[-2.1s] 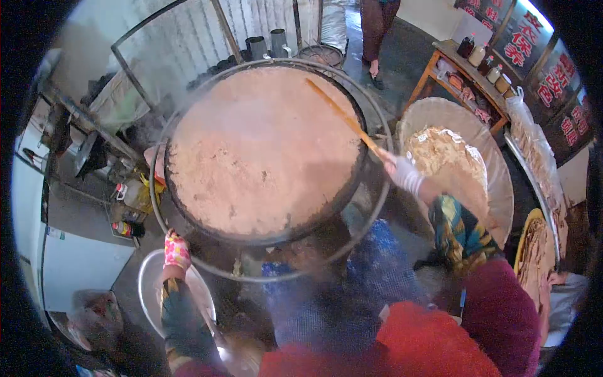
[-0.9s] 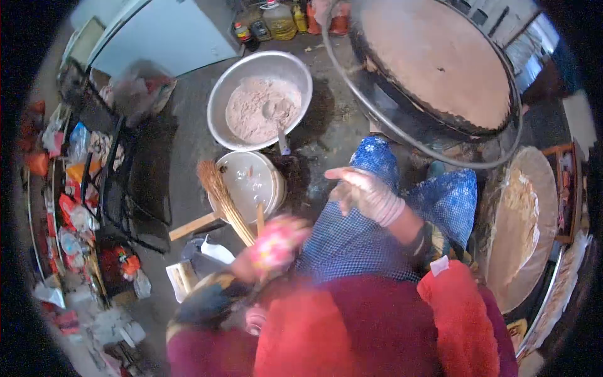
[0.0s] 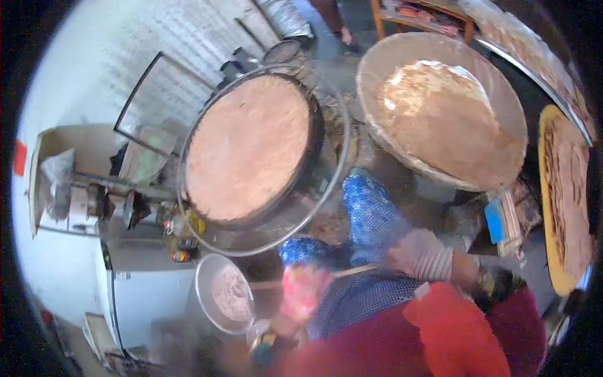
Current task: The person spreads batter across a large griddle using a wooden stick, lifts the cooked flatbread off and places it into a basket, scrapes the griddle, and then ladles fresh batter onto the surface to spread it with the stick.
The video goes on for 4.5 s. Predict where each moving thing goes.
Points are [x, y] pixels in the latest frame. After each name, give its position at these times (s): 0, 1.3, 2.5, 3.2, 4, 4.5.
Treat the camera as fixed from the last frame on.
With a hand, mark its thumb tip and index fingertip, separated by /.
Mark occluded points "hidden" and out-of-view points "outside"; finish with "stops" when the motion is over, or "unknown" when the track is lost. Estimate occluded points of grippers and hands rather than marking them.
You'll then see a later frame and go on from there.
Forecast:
long flat wooden stick: [316, 278] [236, 225] [238, 230] [284, 199] [264, 207] [331, 150]
left hand: [327, 283]/[323, 277] [236, 230]/[212, 215] [233, 237]/[210, 222] [284, 199]/[264, 184] [263, 205]/[244, 188] [334, 160]/[321, 131]
right hand: [395, 269]/[399, 258] [282, 242]/[275, 230] [282, 243]/[273, 234] [343, 225]/[336, 218] [313, 235]/[308, 228] [377, 217]/[378, 204]

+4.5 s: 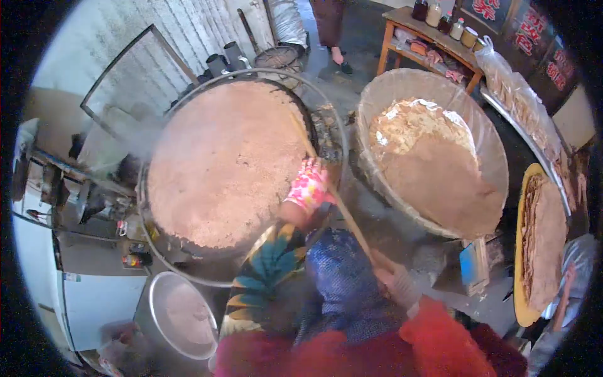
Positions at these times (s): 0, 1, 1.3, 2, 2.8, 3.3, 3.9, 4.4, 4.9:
long flat wooden stick: [332, 188] [214, 247] [208, 261] [317, 192] [236, 275] [305, 169] [218, 265] [283, 201] [199, 241]
left hand: [329, 196]/[321, 163] [220, 292]/[206, 280] [255, 279]/[248, 277] [317, 193]/[301, 168] [234, 275]/[202, 255] [303, 172]/[289, 149] [217, 269]/[188, 245] [280, 202]/[274, 169] [192, 266]/[180, 260]
right hand: [378, 269]/[375, 253] [272, 280]/[266, 266] [270, 293]/[263, 282] [377, 256]/[365, 243] [310, 308]/[297, 292] [356, 228]/[345, 218] [282, 295]/[270, 279] [320, 274]/[317, 258] [263, 269]/[255, 255]

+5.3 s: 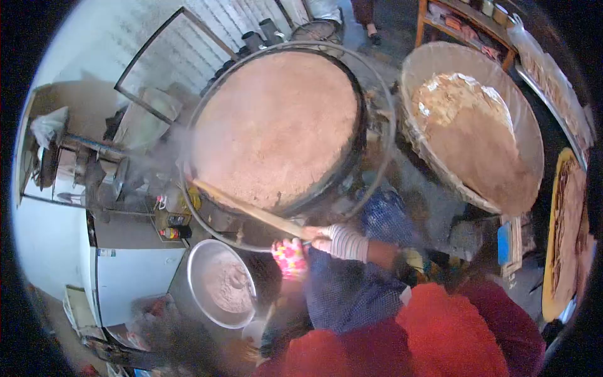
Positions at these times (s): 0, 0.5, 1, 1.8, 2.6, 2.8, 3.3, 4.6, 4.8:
long flat wooden stick: [254, 211] [382, 151] [307, 156] [354, 100] [348, 180] [357, 161] [297, 140] [337, 143] [303, 193]
left hand: [304, 248]/[295, 243] [379, 163]/[366, 123] [303, 155]/[284, 138] [352, 100]/[335, 81] [352, 197]/[325, 157] [362, 173]/[346, 142] [299, 142]/[285, 116] [334, 143]/[312, 131] [305, 200]/[278, 179]
right hand: [315, 244]/[310, 238] [430, 244]/[428, 222] [365, 195]/[352, 187] [412, 138]/[404, 129] [416, 251]/[412, 229] [415, 238]/[409, 224] [338, 197]/[335, 178] [403, 177]/[390, 170] [378, 232]/[367, 215]

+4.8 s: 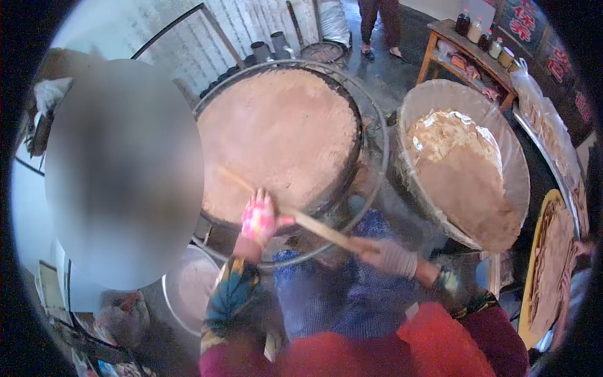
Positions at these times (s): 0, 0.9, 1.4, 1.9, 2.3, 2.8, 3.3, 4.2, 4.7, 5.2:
long flat wooden stick: [292, 214] [305, 174] [308, 188] hidden hidden hidden hidden hidden hidden hidden
large thin round flatbread: [467, 195] [467, 195] [467, 195] [467, 195] [467, 195] [480, 197] [466, 174] [456, 168] stops
left hand: [293, 221]/[269, 196] [249, 265]/[245, 265] [375, 299]/[368, 288] [356, 306]/[349, 289] [315, 298]/[298, 280] [327, 293]/[311, 276] [330, 295]/[316, 277] [334, 293]/[319, 277] [333, 292]/[318, 277] [323, 294]/[306, 280]
right hand: [362, 260]/[353, 242] [348, 216]/[343, 195] [334, 206]/[327, 193] outside [411, 297]/[415, 275] [473, 245]/[475, 242] [501, 184]/[503, 182] [491, 208]/[492, 216] [498, 221]/[510, 221] [473, 280]/[483, 273]

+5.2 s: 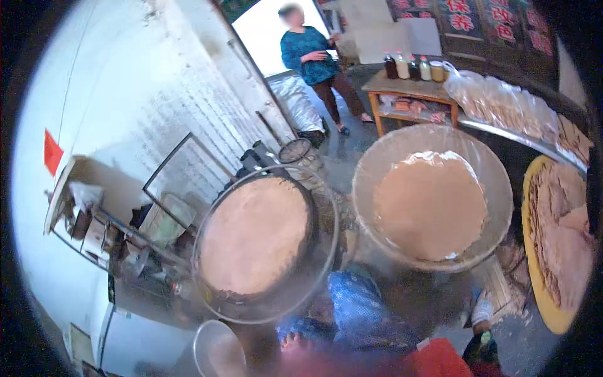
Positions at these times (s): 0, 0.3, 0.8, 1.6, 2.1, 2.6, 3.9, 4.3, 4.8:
large thin round flatbread: [254, 236] [254, 236] [254, 236] [254, 236] [254, 236] [254, 236] [234, 232] [229, 234] [224, 236]
blue scraper: hidden [446, 272] [280, 285] [275, 286] [272, 287] [269, 288] [231, 279] [229, 277] [230, 273]
left hand: [311, 343]/[297, 333] [300, 347]/[287, 340] [257, 348]/[240, 340] [234, 310]/[232, 301] [301, 339]/[289, 324] [293, 343]/[274, 334] [204, 330]/[194, 317] [233, 319]/[229, 313] [248, 306]/[231, 294]
right hand: [477, 299]/[486, 287] [444, 286]/[443, 276] [284, 276]/[285, 277] [275, 272]/[277, 272] [272, 273]/[274, 272] [268, 275]/[269, 274] [237, 273]/[237, 272] [235, 273]/[236, 271] [236, 268]/[238, 268]

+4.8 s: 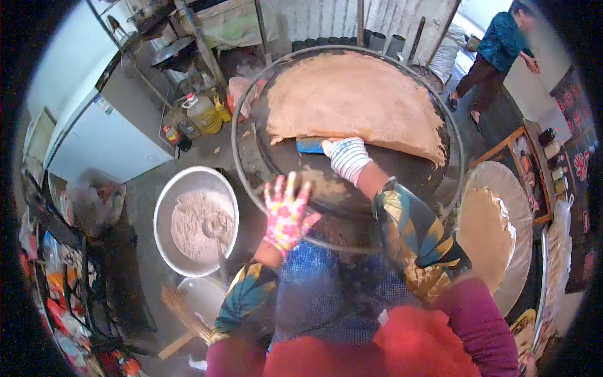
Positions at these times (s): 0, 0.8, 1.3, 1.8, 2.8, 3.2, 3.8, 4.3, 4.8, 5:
large thin round flatbread: [354, 102] [374, 96] [399, 99] [478, 158] [353, 112] [394, 144] [450, 196] [546, 228] [494, 247] [494, 248]
blue scraper: [311, 146] [316, 130] [400, 248] [450, 338] [450, 351] stops
left hand: [318, 215]/[307, 182] [332, 253]/[333, 247] [362, 258]/[364, 254] [481, 257]/[481, 258] [336, 125]/[316, 107] unknown
right hand: [331, 149]/[329, 148] [333, 125]/[334, 124] [381, 130]/[379, 127] [441, 349]/[446, 344] [433, 332]/[441, 326] [457, 242]/[450, 235] [505, 203]/[503, 207] [551, 194]/[552, 195] [454, 240]/[454, 239] [449, 245]/[449, 244]

